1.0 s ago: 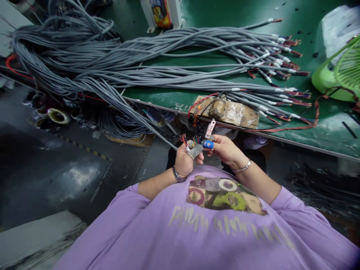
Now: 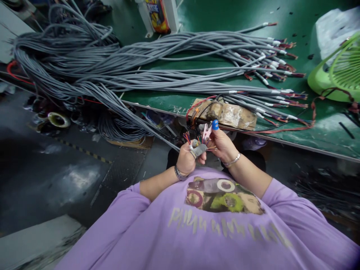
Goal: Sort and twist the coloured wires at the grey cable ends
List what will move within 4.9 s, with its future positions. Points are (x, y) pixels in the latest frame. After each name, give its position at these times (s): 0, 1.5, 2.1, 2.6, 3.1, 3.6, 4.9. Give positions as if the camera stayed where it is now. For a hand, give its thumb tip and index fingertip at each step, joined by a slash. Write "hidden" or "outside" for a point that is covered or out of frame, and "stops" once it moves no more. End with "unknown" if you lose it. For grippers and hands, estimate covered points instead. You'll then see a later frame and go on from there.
grey cable with coloured wire ends: (194, 143) (193, 144) (189, 145) (192, 143) (193, 145) (197, 151) (191, 148)
left hand: (206, 145)/(201, 150) (203, 145)/(199, 148) (199, 147)/(195, 151) (202, 144)/(198, 148) (201, 147)/(197, 150) (209, 157)/(202, 158) (202, 149)/(199, 156)
right hand: (216, 117)/(206, 133) (214, 118)/(204, 131) (219, 117)/(204, 132) (215, 118)/(204, 131) (217, 118)/(204, 130) (200, 151)/(202, 149) (199, 146)/(202, 147)

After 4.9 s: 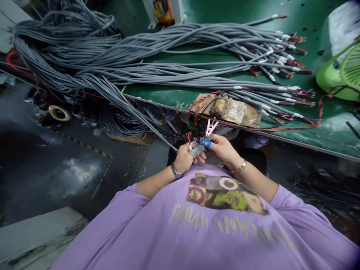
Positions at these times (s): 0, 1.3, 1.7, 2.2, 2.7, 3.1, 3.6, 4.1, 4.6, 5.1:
grey cable with coloured wire ends: (193, 144) (189, 142) (189, 143) (189, 144) (189, 143) (188, 142) (194, 146) (195, 137) (196, 141) (194, 138)
right hand: (202, 142)/(204, 143) (203, 144)/(204, 143) (202, 140)/(205, 140) (201, 144)/(206, 146) (199, 143)/(204, 144) (210, 136)/(211, 139) (205, 134)/(209, 138) (218, 114)/(206, 127) stops

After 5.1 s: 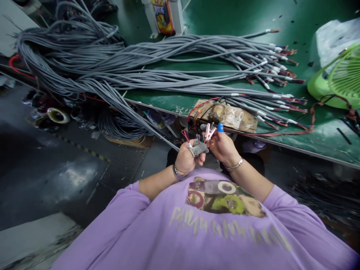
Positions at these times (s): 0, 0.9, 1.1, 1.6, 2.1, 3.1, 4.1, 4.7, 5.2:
right hand: (218, 120)/(206, 132) (218, 121)/(206, 131) (214, 123)/(206, 131) (216, 119)/(205, 131) (215, 119)/(206, 130) (205, 148)/(204, 148) (212, 129)/(209, 138) (219, 120)/(206, 132) (213, 124)/(206, 132)

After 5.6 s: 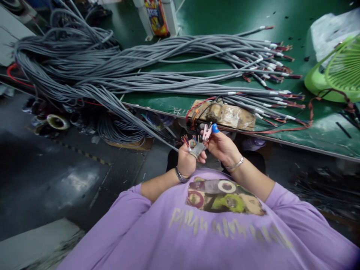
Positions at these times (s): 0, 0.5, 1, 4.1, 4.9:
grey cable with coloured wire ends: (192, 143) (188, 146) (193, 143) (199, 152) (203, 154)
left hand: (203, 143)/(201, 149) (199, 147)/(198, 151) (201, 146)/(198, 146) (213, 158)/(211, 152) (213, 159)/(208, 160)
right hand: (210, 121)/(205, 128) (217, 119)/(205, 132) (209, 125)/(207, 133) (218, 165)/(221, 156) (206, 152)/(209, 150)

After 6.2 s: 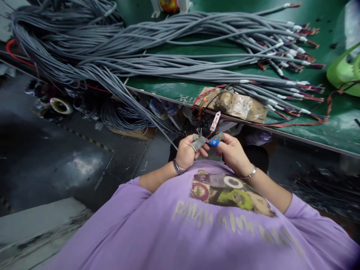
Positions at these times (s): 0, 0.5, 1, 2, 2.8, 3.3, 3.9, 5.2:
left hand: (206, 138)/(205, 144) (213, 145)/(208, 151) (212, 143)/(207, 149) (210, 141)/(206, 149) (205, 137)/(202, 142) (208, 141)/(203, 145) (212, 136)/(205, 141) (212, 136)/(206, 141)
right hand: (209, 140)/(215, 144) (204, 140)/(211, 139) (208, 138)/(212, 138) (209, 133)/(214, 137) (208, 139)/(213, 143) (225, 119)/(217, 130) (226, 107)/(211, 120) (220, 110)/(212, 118)

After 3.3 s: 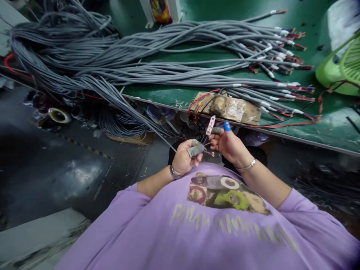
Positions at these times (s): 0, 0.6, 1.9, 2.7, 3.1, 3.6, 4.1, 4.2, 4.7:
left hand: (204, 145)/(199, 149) (208, 140)/(202, 145) (207, 140)/(202, 145) (207, 141)/(202, 147) (207, 137)/(203, 143) (207, 140)/(203, 145) stops
right hand: (220, 122)/(212, 134) (219, 111)/(206, 124) (214, 114)/(207, 122) (215, 117)/(210, 127) (217, 111)/(206, 126) (218, 111)/(207, 124) stops

